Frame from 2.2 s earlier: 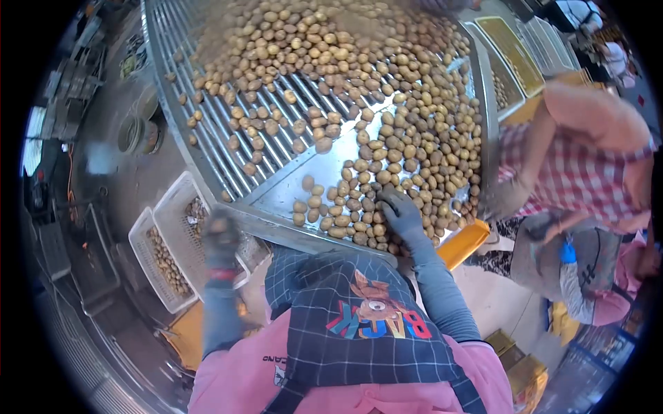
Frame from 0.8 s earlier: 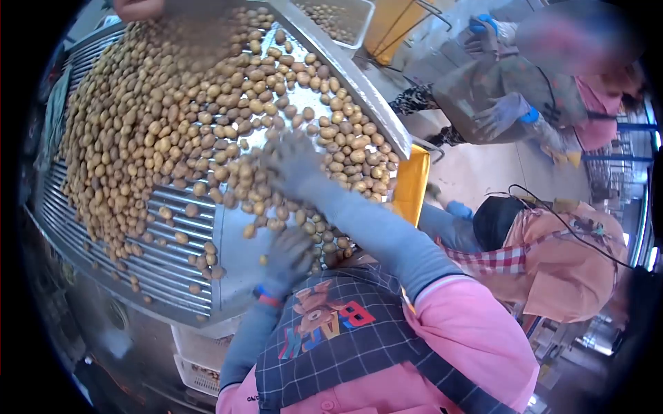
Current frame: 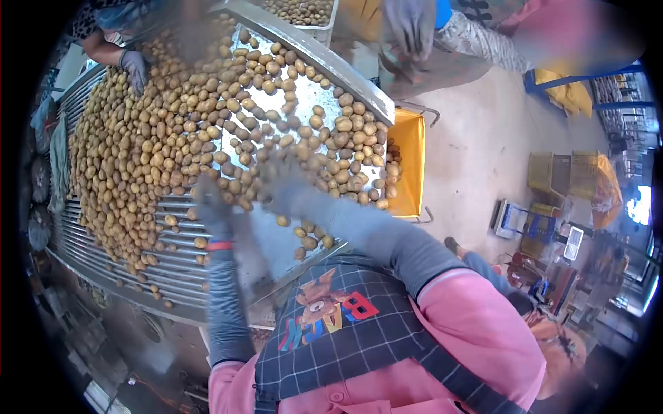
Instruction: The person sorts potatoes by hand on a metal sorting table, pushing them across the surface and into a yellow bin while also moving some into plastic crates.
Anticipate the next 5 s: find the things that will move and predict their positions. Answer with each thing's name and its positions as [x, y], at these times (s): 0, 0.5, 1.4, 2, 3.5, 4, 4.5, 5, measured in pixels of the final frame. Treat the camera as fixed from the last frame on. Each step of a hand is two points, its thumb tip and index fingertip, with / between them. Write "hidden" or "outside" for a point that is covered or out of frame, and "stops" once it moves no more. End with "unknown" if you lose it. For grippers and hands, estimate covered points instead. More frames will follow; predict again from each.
bunch of small potatoes: [295, 166] [304, 176] [298, 200] [274, 198] [275, 207] [277, 225] [289, 215] [282, 175]
left hand: [218, 186]/[212, 178] [174, 186]/[154, 179] [265, 272]/[256, 261] [220, 237]/[212, 231] [253, 261]/[240, 248] [271, 282]/[249, 271] [277, 275]/[254, 250] [334, 244]/[334, 226]
right hand: [268, 205]/[262, 182] [353, 156]/[344, 149] [319, 195]/[305, 187] [295, 159]/[289, 144] [317, 185]/[301, 171] [322, 214]/[301, 199] [362, 224]/[351, 213] [249, 185]/[245, 160]

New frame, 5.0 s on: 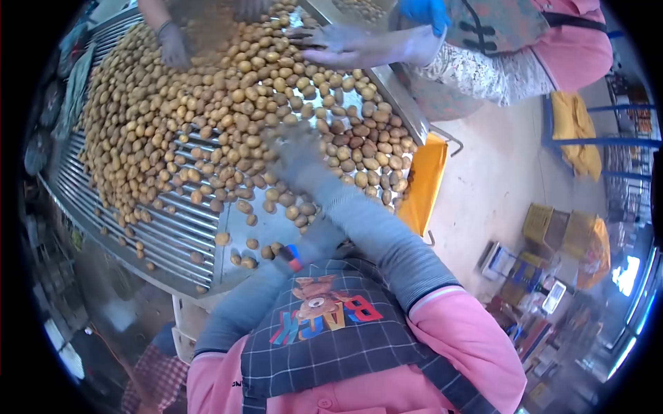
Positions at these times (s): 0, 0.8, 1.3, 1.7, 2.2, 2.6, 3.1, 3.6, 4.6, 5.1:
bunch of small potatoes: [311, 166] [287, 212] [282, 211] [284, 199] [266, 169] [280, 187] [278, 213] [295, 185] [300, 183] [308, 177]
left hand: [344, 246]/[348, 228] [220, 261]/[204, 251] [263, 253]/[258, 241] [229, 240]/[216, 229] [185, 117]/[167, 109] [294, 221]/[285, 200] [252, 271]/[222, 253] [314, 252]/[307, 224] [264, 256]/[236, 223] [281, 227]/[276, 207]
right hand: [275, 166]/[277, 140] [313, 198]/[306, 186] [291, 182]/[284, 160] [323, 154]/[320, 144] [254, 222]/[234, 200] [328, 184]/[318, 166] [349, 217]/[342, 207] [367, 225]/[359, 216] [374, 219]/[367, 210] [340, 146]/[332, 137]

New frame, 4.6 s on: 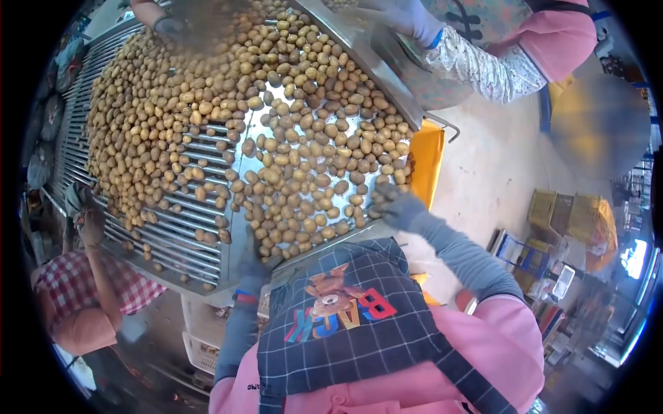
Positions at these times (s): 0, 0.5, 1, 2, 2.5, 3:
bunch of small potatoes: [311, 186] [318, 180] [305, 183] [305, 219] [294, 208] [265, 218]
left hand: [279, 257]/[251, 228] [295, 228]/[289, 210] [248, 231]/[245, 220] [268, 327]/[262, 325] [333, 252]/[337, 234] [299, 238]/[286, 217]
right hand: [382, 215]/[375, 207] [345, 149]/[337, 141] [339, 181]/[335, 173] [294, 284]/[288, 280] [322, 203]/[317, 195] [276, 214]/[277, 210]

